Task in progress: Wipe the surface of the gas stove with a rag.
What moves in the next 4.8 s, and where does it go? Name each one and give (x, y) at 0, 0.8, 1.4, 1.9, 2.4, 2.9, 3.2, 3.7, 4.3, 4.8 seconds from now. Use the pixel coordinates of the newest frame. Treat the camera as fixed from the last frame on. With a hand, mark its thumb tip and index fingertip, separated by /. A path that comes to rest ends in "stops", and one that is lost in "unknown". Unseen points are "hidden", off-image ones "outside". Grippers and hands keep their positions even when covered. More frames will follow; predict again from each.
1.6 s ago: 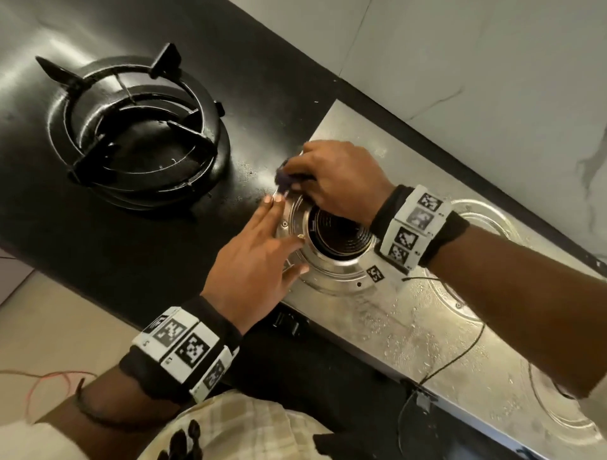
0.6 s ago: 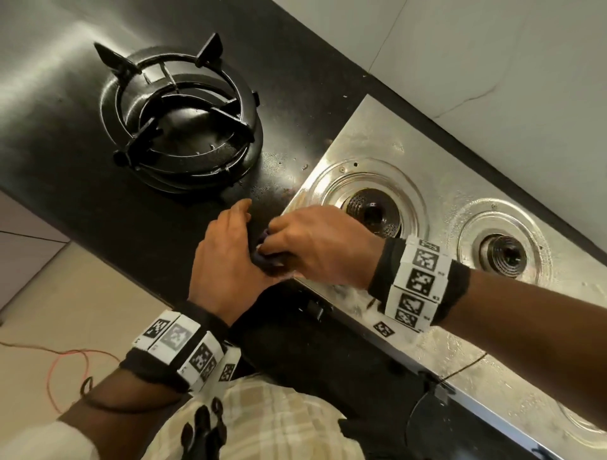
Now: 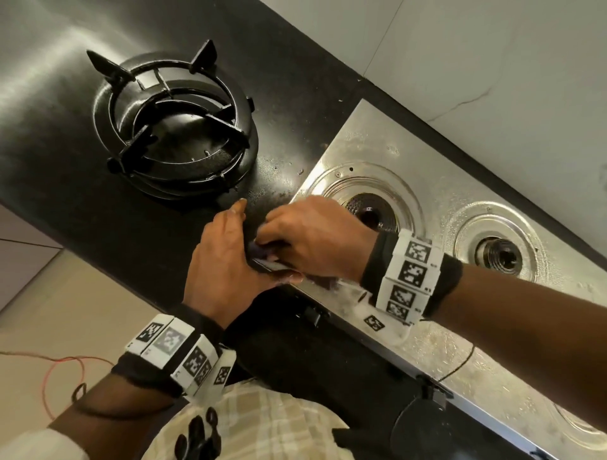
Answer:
dark purple rag: (263, 251) (360, 126) (370, 105) (384, 118) (403, 139) (400, 137) (341, 170) (331, 183) (413, 168) (433, 233)
left hand: (297, 280)/(243, 200) (324, 270)/(330, 178) (323, 271)/(330, 178) (325, 270)/(330, 178) (324, 269)/(330, 180) (322, 269)/(338, 189) (325, 270)/(343, 190) (322, 273)/(327, 222) (327, 274)/(329, 233) (340, 260)/(330, 235)
right hand: (269, 248)/(259, 245) (357, 129)/(353, 120) (367, 99)/(364, 92) (381, 104)/(376, 99) (404, 126)/(395, 118) (397, 126)/(391, 118) (341, 173)/(331, 165) (336, 190)/(322, 182) (404, 152)/(402, 144) (428, 216)/(429, 207)

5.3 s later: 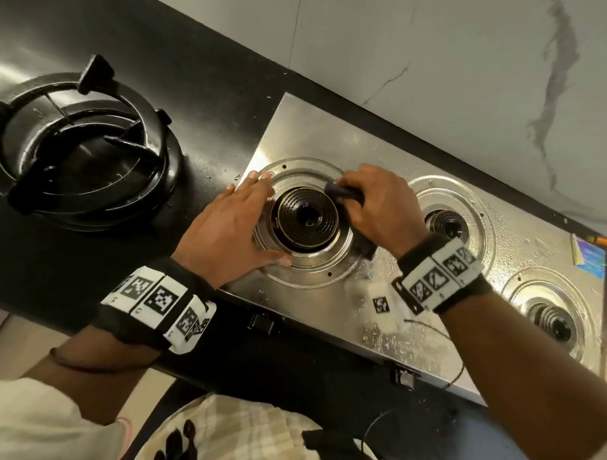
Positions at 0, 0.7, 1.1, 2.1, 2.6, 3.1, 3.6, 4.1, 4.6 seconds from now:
dark purple rag: (345, 193) (264, 229) (266, 222) (303, 95) (323, 106) (293, 165) (259, 155) (311, 155) (343, 181)
left hand: (287, 261)/(273, 181) (288, 261)/(237, 147) (289, 260)/(246, 154) (291, 262)/(278, 186) (291, 263)/(278, 185) (292, 260)/(280, 183) (292, 261)/(278, 184) (294, 262)/(281, 189) (301, 263)/(277, 188)
right hand: (338, 196)/(337, 193) (258, 234)/(252, 230) (269, 224)/(258, 224) (298, 89)/(296, 85) (319, 101)/(315, 93) (307, 172)/(288, 162) (273, 157)/(257, 151) (323, 166)/(307, 153) (345, 201)/(334, 180)

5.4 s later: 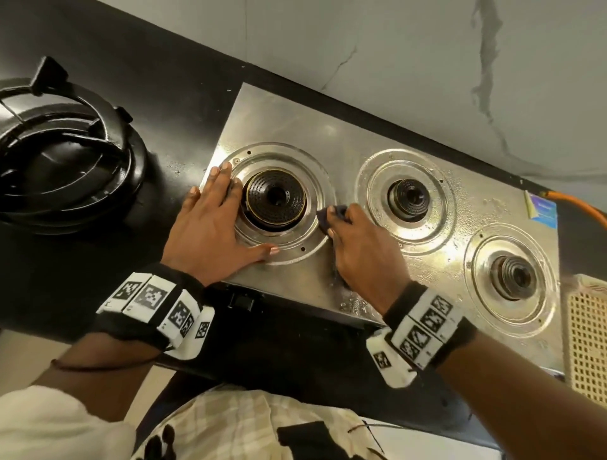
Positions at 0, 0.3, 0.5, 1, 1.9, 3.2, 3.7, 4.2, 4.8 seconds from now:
dark purple rag: (329, 218) (309, 149) (326, 182) (255, 250) (189, 173) (204, 237) (283, 250) (368, 272) (348, 140)
left hand: (278, 243)/(238, 177) (277, 245)/(238, 175) (275, 245)/(238, 177) (257, 234)/(238, 180) (187, 257)/(195, 195) (174, 252)/(191, 218) (243, 255)/(239, 195) (299, 279)/(303, 221) (330, 294)/(325, 229)
right hand: (333, 229)/(331, 217) (311, 150)/(314, 144) (324, 186)/(324, 179) (248, 272)/(247, 260) (187, 176)/(190, 173) (197, 250)/(208, 229) (276, 264)/(286, 249) (366, 286)/(374, 274) (351, 142)/(353, 137)

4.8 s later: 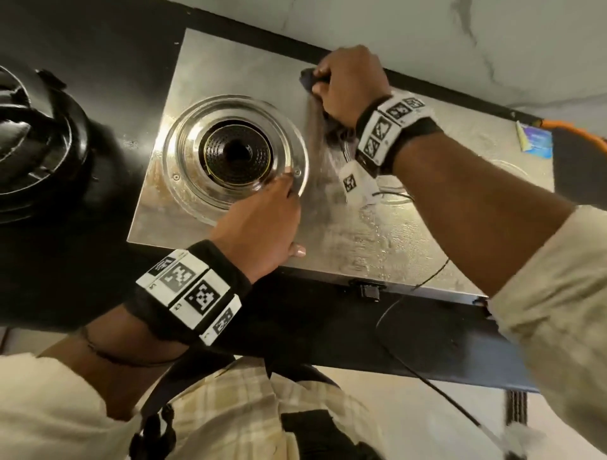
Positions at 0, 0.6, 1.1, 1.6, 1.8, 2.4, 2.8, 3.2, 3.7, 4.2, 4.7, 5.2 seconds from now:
dark purple rag: (314, 83) (303, 114) (316, 148) (318, 66) (305, 149) (315, 153) (344, 225) (350, 213) (424, 219) (345, 227) (368, 234) (446, 245)
left hand: (308, 253)/(296, 186) (307, 251)/(298, 177) (308, 253)/(298, 187) (308, 253)/(297, 180) (304, 256)/(296, 193) (305, 267)/(297, 204) (312, 286)/(298, 188) (312, 285)/(300, 188) (315, 284)/(298, 183) (309, 281)/(297, 187) (313, 286)/(296, 187) (327, 281)/(305, 182)
right hand: (317, 84)/(319, 79) (307, 115)/(307, 118) (321, 152)/(320, 162) (323, 71)/(329, 77) (312, 160)/(309, 161) (318, 159)/(321, 165) (344, 240)/(345, 227) (340, 229)/(347, 215) (427, 227)/(430, 218) (341, 245)/(346, 228) (361, 252)/(368, 241) (444, 256)/(449, 246)

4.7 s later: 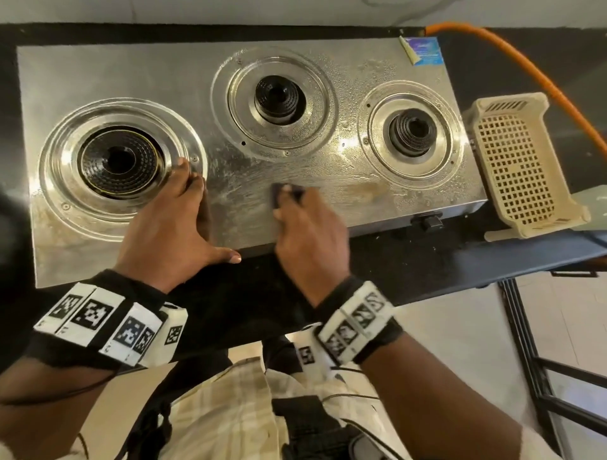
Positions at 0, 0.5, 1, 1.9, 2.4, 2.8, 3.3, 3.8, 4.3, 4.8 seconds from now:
dark purple rag: (284, 194) (362, 178) (307, 167) (325, 134) (272, 147) (331, 91) (264, 39) (273, 46) (319, 105) (282, 61)
left hand: (246, 262)/(195, 174) (257, 253)/(201, 166) (274, 237)/(234, 157) (270, 210)/(237, 134) (254, 127)/(254, 119) (262, 133)/(251, 114) (273, 138)/(254, 115) (275, 139)/(254, 119) (273, 143)/(254, 119) (274, 139)/(252, 112)
right hand: (283, 214)/(288, 201) (362, 190)/(368, 179) (305, 181)/(306, 168) (328, 143)/(329, 136) (274, 155)/(273, 153) (335, 86)/(330, 87) (274, 41)/(264, 35) (279, 50)/(268, 45) (321, 113)/(320, 117) (288, 68)/(283, 64)

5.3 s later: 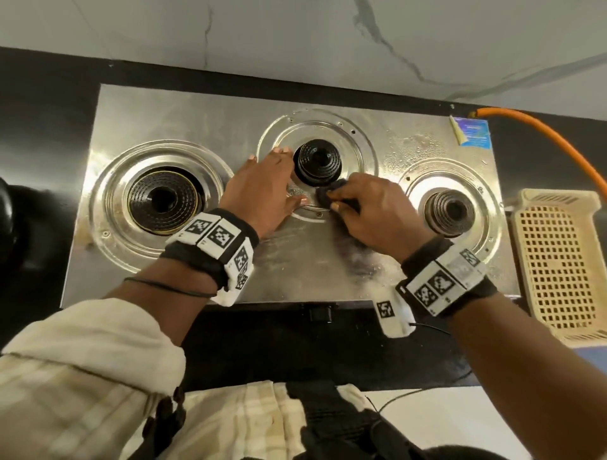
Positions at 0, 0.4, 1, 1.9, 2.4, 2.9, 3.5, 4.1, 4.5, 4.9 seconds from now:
dark purple rag: (332, 194) (277, 182) (327, 193) (291, 128) (275, 154) (265, 158) (288, 223) (355, 170) (349, 148) (333, 191)
left hand: (304, 199)/(294, 172) (271, 190)/(275, 155) (288, 191)/(276, 164) (294, 193)/(277, 154) (297, 196)/(250, 149) (289, 231)/(254, 154) (285, 247)/(251, 153) (302, 202)/(290, 153) (300, 190)/(291, 149) (307, 189)/(294, 144)
right hand: (335, 203)/(329, 197) (283, 175)/(286, 188) (335, 197)/(329, 188) (293, 134)/(283, 124) (284, 159)/(266, 150) (271, 157)/(261, 158) (298, 220)/(286, 211) (365, 166)/(362, 160) (351, 147)/(350, 148) (339, 188)/(340, 188)

